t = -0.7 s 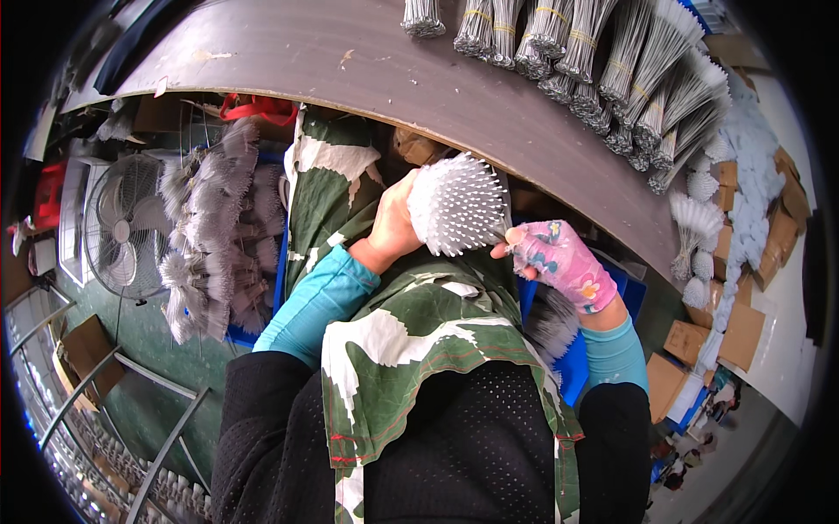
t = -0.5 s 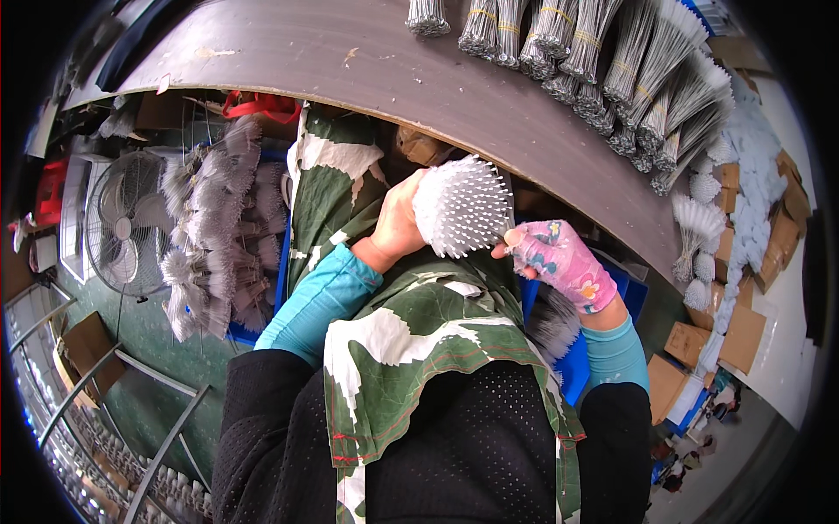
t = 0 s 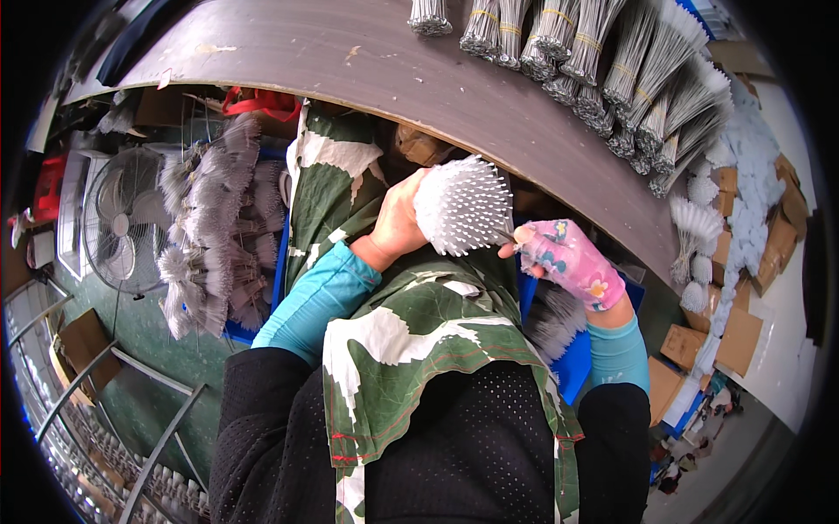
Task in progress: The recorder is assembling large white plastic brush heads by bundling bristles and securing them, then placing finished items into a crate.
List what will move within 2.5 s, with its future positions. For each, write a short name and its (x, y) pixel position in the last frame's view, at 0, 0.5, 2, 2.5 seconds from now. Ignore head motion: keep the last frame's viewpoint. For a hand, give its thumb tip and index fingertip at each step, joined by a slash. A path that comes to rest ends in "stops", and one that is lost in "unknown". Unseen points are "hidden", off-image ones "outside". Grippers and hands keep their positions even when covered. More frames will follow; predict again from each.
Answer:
right hand: (520, 234)/(508, 256) (500, 234)/(505, 251) (502, 226)/(515, 240) (501, 227)/(517, 238)

